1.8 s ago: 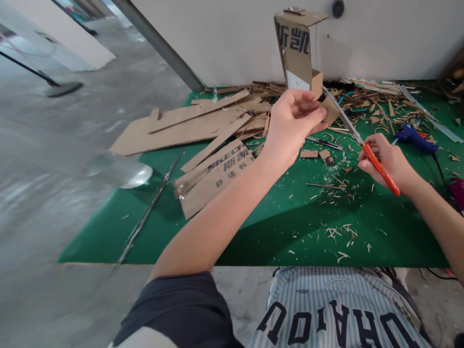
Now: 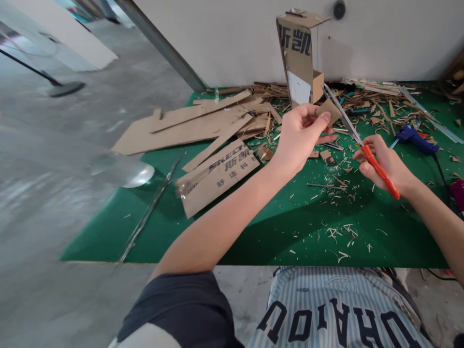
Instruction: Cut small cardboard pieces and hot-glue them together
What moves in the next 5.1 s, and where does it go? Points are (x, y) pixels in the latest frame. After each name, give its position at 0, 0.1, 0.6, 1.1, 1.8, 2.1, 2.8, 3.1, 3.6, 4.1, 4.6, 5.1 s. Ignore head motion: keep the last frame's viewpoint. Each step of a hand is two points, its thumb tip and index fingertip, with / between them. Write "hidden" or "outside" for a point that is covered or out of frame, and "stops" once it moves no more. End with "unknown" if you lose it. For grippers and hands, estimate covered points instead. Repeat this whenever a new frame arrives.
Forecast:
left hand: (332, 112)/(326, 119) (333, 112)/(326, 119) (332, 111)/(326, 118) (331, 105)/(325, 113) (331, 113)/(331, 118) (336, 114)/(333, 117) (336, 114)/(333, 121) (335, 112)/(332, 119) (334, 117)/(330, 122) (327, 116)/(327, 109) (323, 117)/(322, 106) (329, 115)/(324, 111)

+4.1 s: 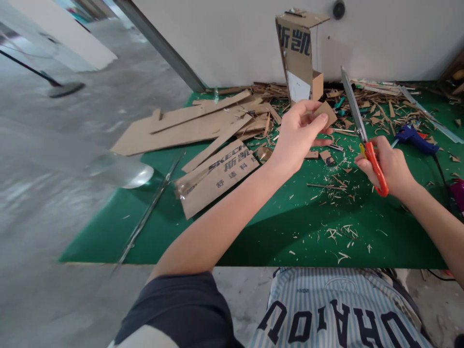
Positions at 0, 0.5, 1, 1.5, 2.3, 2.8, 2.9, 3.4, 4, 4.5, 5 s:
left hand: (326, 115)/(326, 108) (323, 116)/(321, 105) (328, 114)/(323, 110) (327, 115)/(323, 108) (326, 117)/(315, 105) (327, 115)/(311, 108) (327, 116)/(311, 108) (326, 115)/(310, 108) (326, 114)/(318, 103) (325, 108)/(318, 103) (331, 113)/(321, 111)
right hand: (350, 162)/(362, 149) (352, 168)/(364, 147) (351, 173)/(360, 149) stops

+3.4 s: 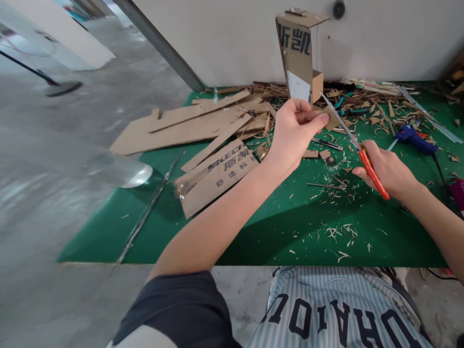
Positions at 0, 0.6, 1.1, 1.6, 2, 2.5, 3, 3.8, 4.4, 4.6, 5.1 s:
scissors with orange and yellow handles: (358, 146) (366, 140) (365, 140) (361, 144) (360, 144) (362, 142) (363, 141) (362, 144) (361, 146) (363, 142) (359, 144)
small brown cardboard piece: (330, 118) (327, 115) (325, 107) (331, 111) (331, 115) (332, 115) (322, 102) (333, 111) (331, 114) (319, 105) (330, 113)
left hand: (326, 115)/(310, 108) (326, 114)/(318, 103) (325, 108)/(318, 103) (331, 113)/(321, 111) (333, 116)/(323, 115) (331, 117)/(323, 115) (324, 105)/(315, 104) (337, 122)/(329, 103) (335, 129)/(334, 104) (324, 112)/(319, 97) (334, 115)/(328, 120)
right hand: (347, 169)/(359, 158) (351, 160)/(362, 148) (352, 167)/(362, 145) (351, 171)/(359, 149) (350, 170)/(357, 149) (349, 161)/(362, 150) (352, 169)/(363, 147) (356, 175)/(360, 150) (354, 178)/(359, 151) (354, 171)/(359, 147) (350, 175)/(359, 150)

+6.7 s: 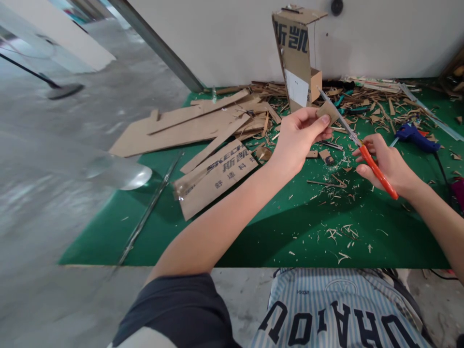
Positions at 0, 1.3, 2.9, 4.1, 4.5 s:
scissors with orange and yellow handles: (360, 144) (368, 138) (360, 144) (368, 138) (360, 144)
right hand: (349, 174)/(361, 151) (353, 156)/(366, 148) (350, 172)/(356, 146) (352, 165)/(363, 144) (353, 179)/(360, 150)

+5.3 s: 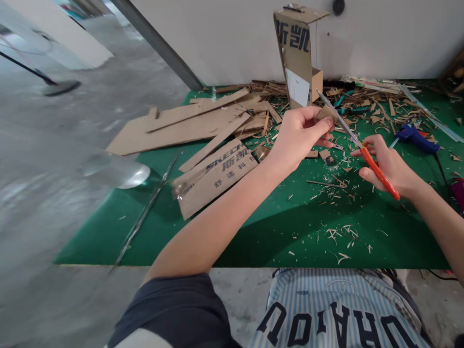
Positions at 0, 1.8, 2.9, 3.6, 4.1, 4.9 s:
small brown cardboard piece: (327, 116) (319, 105) (327, 108) stops
left hand: (335, 121)/(332, 126) (316, 106)/(316, 98) (330, 113)/(324, 118) stops

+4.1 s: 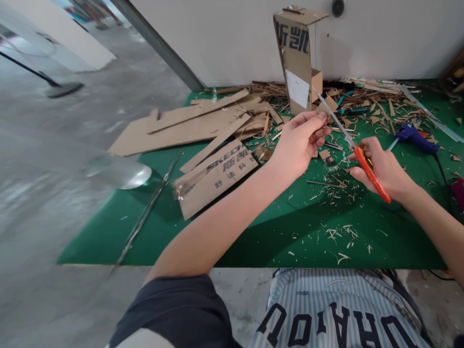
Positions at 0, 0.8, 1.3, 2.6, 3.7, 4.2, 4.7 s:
scissors with orange and yellow handles: (353, 145) (353, 145) hidden (354, 158) (345, 160) (356, 146) (357, 138)
small brown cardboard piece: (326, 108) (326, 110) (322, 104) (318, 113) (316, 122) (322, 180) (323, 181)
left hand: (328, 114)/(322, 119) (329, 116)/(322, 120) (333, 109)/(328, 99) (329, 111)/(324, 108) (315, 102)/(322, 106) (305, 102)/(311, 118) (320, 187)/(320, 182)

